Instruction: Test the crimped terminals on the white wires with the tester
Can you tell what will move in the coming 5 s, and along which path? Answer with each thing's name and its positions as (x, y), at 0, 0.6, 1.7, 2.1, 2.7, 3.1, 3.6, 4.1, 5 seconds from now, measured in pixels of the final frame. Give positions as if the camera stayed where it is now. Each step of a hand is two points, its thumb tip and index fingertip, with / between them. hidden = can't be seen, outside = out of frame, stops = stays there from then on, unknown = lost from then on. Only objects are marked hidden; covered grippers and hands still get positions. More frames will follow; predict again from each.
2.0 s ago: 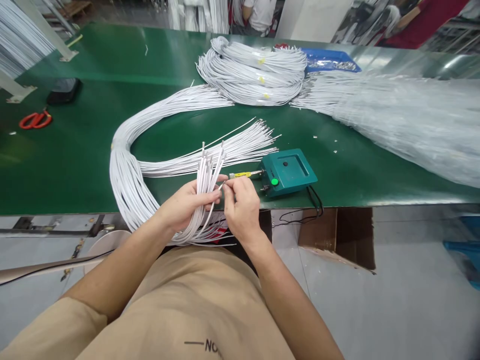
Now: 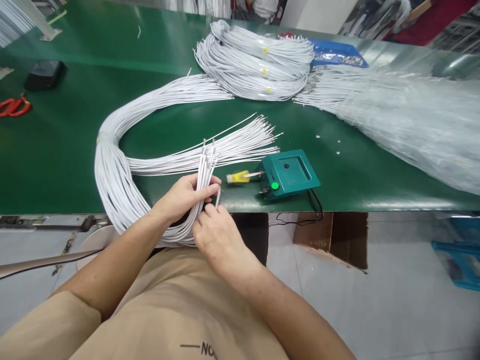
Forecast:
long bundle of white wires: (113, 180) (110, 182) (107, 186) (112, 183) (115, 179) (115, 178) (115, 179) (112, 182) (105, 188)
left hand: (219, 188)/(220, 184) (219, 196)/(214, 192) (220, 195)/(210, 194) (220, 192)/(224, 174) (230, 185)/(228, 173) (231, 186)/(227, 175) (224, 187)/(222, 173) (215, 184)/(218, 183) (219, 191)/(206, 191)
right hand: (199, 232)/(199, 233) (220, 181)/(223, 186) (226, 177)/(217, 183) (227, 183)/(220, 190) (251, 178)/(247, 179) (253, 174)/(248, 177) (215, 204)/(213, 206) (201, 241)/(204, 246) (222, 181)/(216, 182)

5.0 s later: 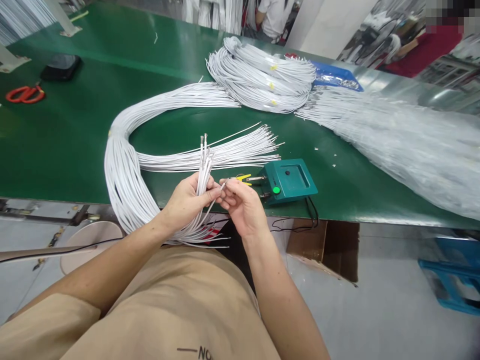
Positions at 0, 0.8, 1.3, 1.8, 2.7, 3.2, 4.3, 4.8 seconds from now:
long bundle of white wires: (122, 177) (124, 176) (125, 176) (125, 171) (127, 169) (127, 168) (126, 170) (124, 174)
left hand: (225, 189)/(213, 189) (226, 193)/(215, 192) (226, 193)/(225, 177) (230, 188)/(230, 176) (231, 190)/(230, 176) (234, 187)/(232, 175) (225, 188)/(225, 174) (221, 190)/(222, 188)
right hand: (229, 180)/(223, 181) (234, 178)/(225, 182) (230, 184)/(226, 185) (244, 179)/(240, 169) (223, 186)/(229, 177) (247, 180)/(245, 176) (208, 217)/(208, 224) (200, 243)/(201, 248)

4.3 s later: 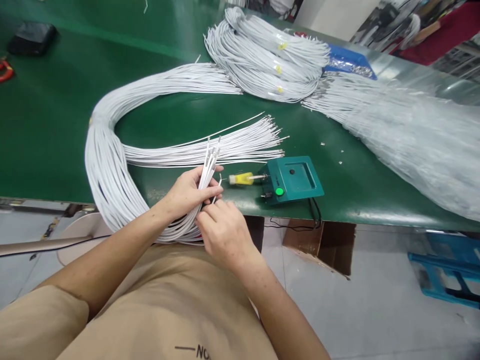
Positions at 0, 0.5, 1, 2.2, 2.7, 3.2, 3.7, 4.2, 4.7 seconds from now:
long bundle of white wires: (106, 169) (103, 173) (98, 179) (101, 176) (107, 171) (107, 169) (108, 169) (105, 173) (101, 181)
left hand: (223, 189)/(223, 171) (218, 192)/(220, 188) (220, 205)/(217, 194) (224, 199)/(224, 177) (229, 190)/(229, 175) (232, 187)/(230, 174) (229, 188)/(227, 176) (224, 191)/(225, 182) (224, 205)/(226, 196)
right hand: (203, 220)/(203, 227) (194, 247)/(196, 252) (219, 189)/(221, 191) (227, 189)/(223, 187) (245, 181)/(242, 170) (257, 177)/(250, 181) (238, 191)/(234, 190) (201, 225)/(198, 227) (230, 180)/(232, 179)

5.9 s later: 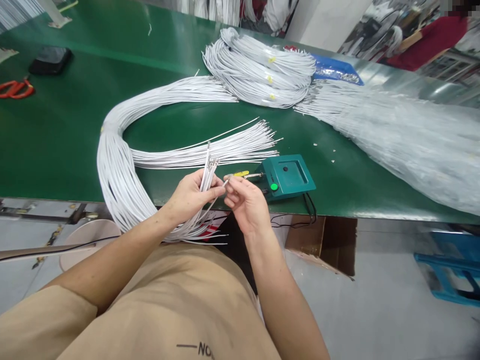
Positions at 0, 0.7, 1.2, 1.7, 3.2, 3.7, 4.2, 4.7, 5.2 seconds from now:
left hand: (227, 190)/(218, 188) (229, 193)/(221, 192) (229, 190)/(231, 171) (230, 184)/(230, 171) (221, 186)/(222, 171) (220, 186)/(220, 182) (218, 190)/(221, 185) (220, 191)/(211, 191) (221, 192)/(209, 195)
right hand: (231, 178)/(226, 179) (235, 173)/(227, 184) (233, 179)/(228, 182) (250, 174)/(245, 170) (215, 210)/(212, 212) (199, 237)/(208, 242) (219, 180)/(221, 184) (227, 182)/(230, 187) (228, 175)/(223, 186)

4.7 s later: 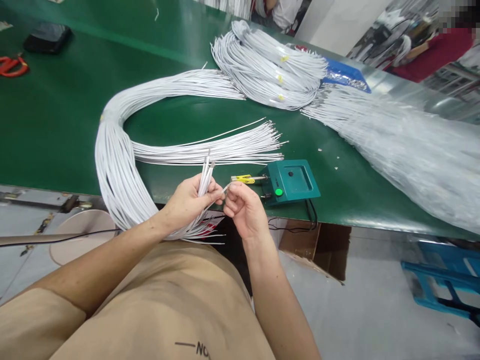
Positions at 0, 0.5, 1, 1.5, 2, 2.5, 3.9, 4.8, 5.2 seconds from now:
left hand: (224, 192)/(214, 192) (225, 195)/(212, 196) (229, 193)/(234, 178) (231, 187)/(231, 173) (234, 187)/(231, 174) (231, 186)/(228, 175) (227, 190)/(227, 175) (231, 186)/(228, 173) (234, 189)/(230, 176)
right hand: (232, 184)/(234, 190) (233, 177)/(227, 187) (233, 185)/(228, 189) (253, 178)/(247, 175) (257, 177)/(251, 182) (246, 181)/(241, 180) (240, 177)/(236, 179) (253, 181)/(248, 182) (253, 177)/(248, 178)

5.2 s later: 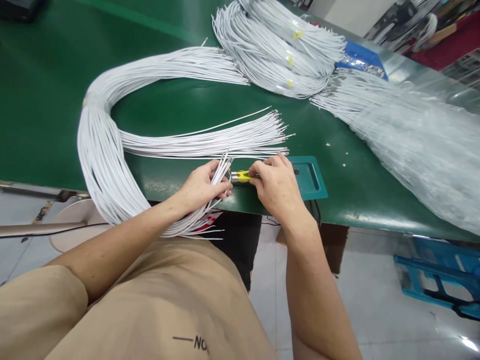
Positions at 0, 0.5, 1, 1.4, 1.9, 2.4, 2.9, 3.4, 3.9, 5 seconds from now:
long bundle of white wires: (100, 153) (100, 156) (96, 162) (101, 146) (116, 126) (112, 123) (103, 126) (99, 121) (101, 121) (106, 119)
teal tester with yellow clip: (303, 177) (303, 177) (303, 177) (295, 185) (290, 159) (293, 148) stops
left hand: (234, 187)/(231, 173) (225, 185)/(225, 173) (213, 194)/(211, 184) (223, 179)/(222, 175) (217, 156)/(220, 156) (219, 165)/(216, 157) (223, 157)/(205, 156) (228, 154)/(208, 155) (227, 151)/(221, 140) (226, 150)/(231, 139)
right hand: (256, 174)/(250, 175) (207, 215)/(204, 216) (219, 229)/(219, 233) (284, 204)/(286, 155) (282, 174)/(277, 136) (231, 142)/(225, 141) (225, 138)/(223, 146) (228, 125)/(224, 145) (234, 135)/(225, 141) (231, 144)/(224, 154)

